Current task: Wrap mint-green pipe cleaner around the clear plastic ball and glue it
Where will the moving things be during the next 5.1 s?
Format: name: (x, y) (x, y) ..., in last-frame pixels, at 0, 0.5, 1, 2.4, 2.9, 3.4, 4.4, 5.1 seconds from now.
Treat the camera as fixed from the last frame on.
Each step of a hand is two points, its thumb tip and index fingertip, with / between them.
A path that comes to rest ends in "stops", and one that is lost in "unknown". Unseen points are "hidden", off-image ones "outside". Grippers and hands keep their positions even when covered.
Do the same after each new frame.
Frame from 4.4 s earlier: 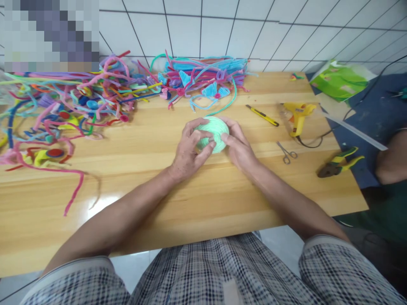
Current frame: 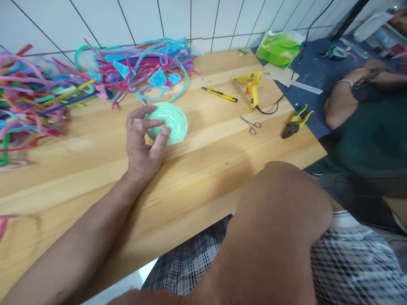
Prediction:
yellow hot glue gun: (251, 85) (251, 85) (251, 85) (251, 85) (251, 85) (251, 85) (250, 76) (214, 85)
left hand: (169, 140)/(160, 125) (170, 132)/(164, 124) (168, 133)/(163, 122) (171, 134)/(166, 122) (170, 134)/(164, 122) (169, 133)/(164, 123) stops

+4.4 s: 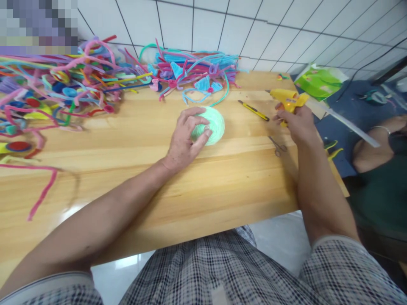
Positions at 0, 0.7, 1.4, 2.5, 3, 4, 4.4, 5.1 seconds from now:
yellow hot glue gun: (289, 101) (269, 104) (272, 113) (258, 122) (259, 119) (248, 121) (244, 120) (247, 123)
left hand: (209, 133)/(207, 124) (209, 133)/(206, 122) (216, 142)/(206, 121) (217, 144)/(205, 112) (216, 144)/(198, 109) (218, 145)/(206, 112) (216, 143)/(202, 108) (219, 149)/(207, 112)
right hand: (276, 112)/(277, 110) (253, 123)/(245, 117) (251, 131)/(245, 125) (245, 134)/(246, 137) (243, 132)/(246, 133) (237, 137)/(235, 134) (235, 134)/(239, 133) (239, 135)/(241, 135)

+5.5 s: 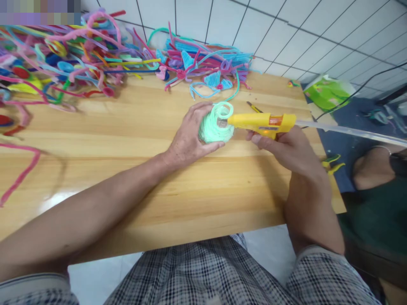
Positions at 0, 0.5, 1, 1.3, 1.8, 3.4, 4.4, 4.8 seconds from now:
right hand: (246, 138)/(249, 138) (248, 138)/(253, 138) (248, 139)/(254, 140) (248, 137)/(254, 139) (248, 137)/(253, 139) (250, 138)/(261, 141) (251, 137)/(259, 140) (249, 135)/(253, 133)

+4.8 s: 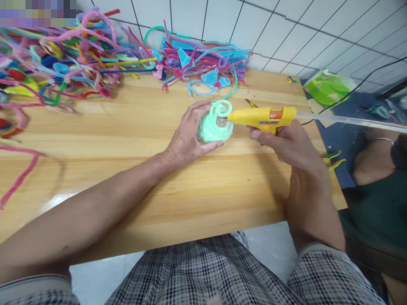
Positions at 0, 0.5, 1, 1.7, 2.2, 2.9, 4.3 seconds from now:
right hand: (247, 133)/(252, 130) (249, 133)/(257, 135) (249, 134)/(255, 134) (249, 133)/(254, 135) (249, 133)/(253, 134) (249, 133)/(253, 133) (252, 134)/(257, 137)

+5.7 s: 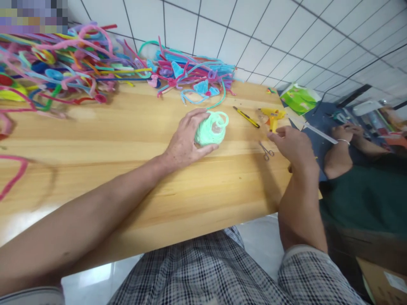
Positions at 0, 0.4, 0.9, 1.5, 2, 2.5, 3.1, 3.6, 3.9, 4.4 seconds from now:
left hand: (217, 149)/(211, 115) (211, 138)/(213, 118) (212, 138)/(213, 121) (213, 140)/(212, 121) (213, 137)/(211, 121) (215, 139)/(213, 122) stops
right hand: (264, 132)/(275, 134) (212, 112)/(215, 114) (215, 126)/(224, 130) (220, 127)/(227, 131) (221, 129)/(227, 132) (218, 128)/(227, 132) (212, 126)/(224, 132) (212, 126)/(223, 132) (212, 127)/(222, 132) (213, 130)/(222, 135)

